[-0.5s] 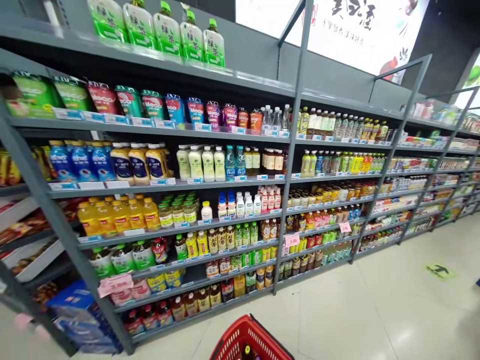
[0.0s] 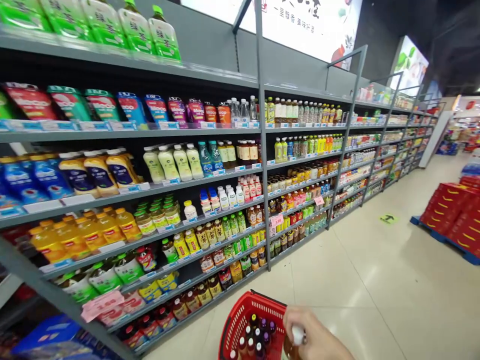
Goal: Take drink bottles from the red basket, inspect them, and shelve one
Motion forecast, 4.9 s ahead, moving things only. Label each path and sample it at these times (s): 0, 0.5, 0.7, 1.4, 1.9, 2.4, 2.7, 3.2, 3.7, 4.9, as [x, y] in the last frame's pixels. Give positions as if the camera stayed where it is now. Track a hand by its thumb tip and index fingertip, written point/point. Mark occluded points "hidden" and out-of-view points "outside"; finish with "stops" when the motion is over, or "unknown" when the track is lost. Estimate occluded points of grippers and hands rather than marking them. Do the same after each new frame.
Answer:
tea bottle with pale green label: [294, 346] [304, 356] outside outside outside outside outside outside outside outside
right hand: [293, 351]/[291, 342] outside/[294, 343] outside/[305, 356] [349, 355]/[315, 347] [357, 351]/[334, 335] [353, 349]/[332, 334] [344, 346]/[325, 333] [342, 355]/[326, 344] [346, 353]/[333, 344] outside/[340, 339]

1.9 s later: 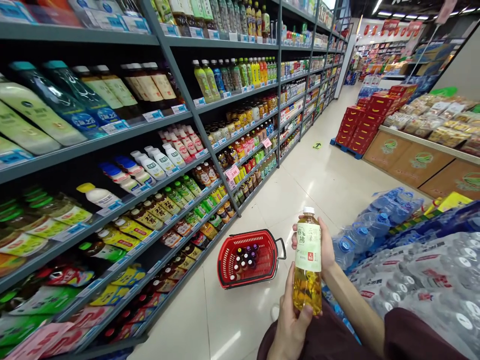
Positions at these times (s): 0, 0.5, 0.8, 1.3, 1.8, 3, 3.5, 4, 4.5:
tea bottle with pale green label: [307, 263] [305, 262] [302, 264] [302, 268] [304, 266] [308, 266] [301, 261] [307, 271] [318, 274]
left hand: [306, 303]/[293, 262] [319, 310]/[291, 263] [313, 313]/[286, 269] [311, 311]/[290, 272] [314, 306]/[291, 267] [305, 309]/[311, 281] [298, 291]/[292, 265] [306, 314]/[320, 320] [325, 331]/[343, 341]
right hand: [315, 217]/[299, 218] [313, 218]/[298, 218] [307, 219]/[294, 220] [307, 224]/[296, 225] [309, 222]/[300, 223] [316, 222]/[304, 218] [300, 221]/[292, 223] [310, 230]/[306, 229] [321, 231]/[316, 234]

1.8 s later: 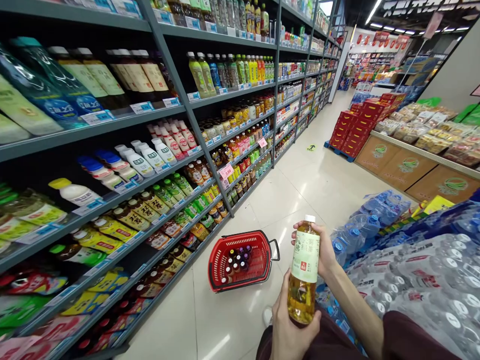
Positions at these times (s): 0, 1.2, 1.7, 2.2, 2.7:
tea bottle with pale green label: [304, 271] [308, 270] [300, 265] [307, 276] [318, 279]
left hand: [313, 313]/[289, 271] [306, 318]/[311, 286] [297, 297]/[291, 270] [305, 322]/[320, 328] [326, 339]/[345, 350]
right hand: [309, 224]/[300, 226] [316, 224]/[304, 220] [300, 224]/[291, 225] [310, 233]/[306, 231] [320, 233]/[315, 237]

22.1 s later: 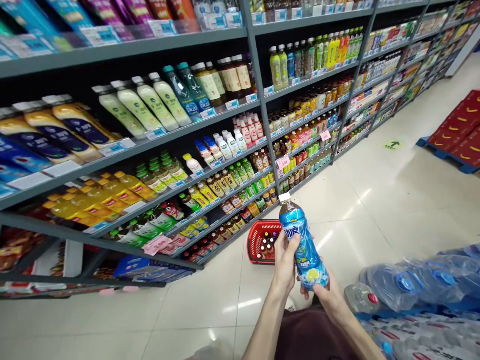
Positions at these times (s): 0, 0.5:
iced tea bottle with blue label: [303, 245] [371, 219]
left hand: [299, 233]/[299, 228] [373, 191]/[373, 198]
right hand: [312, 283]/[309, 267] [363, 251]/[395, 242]

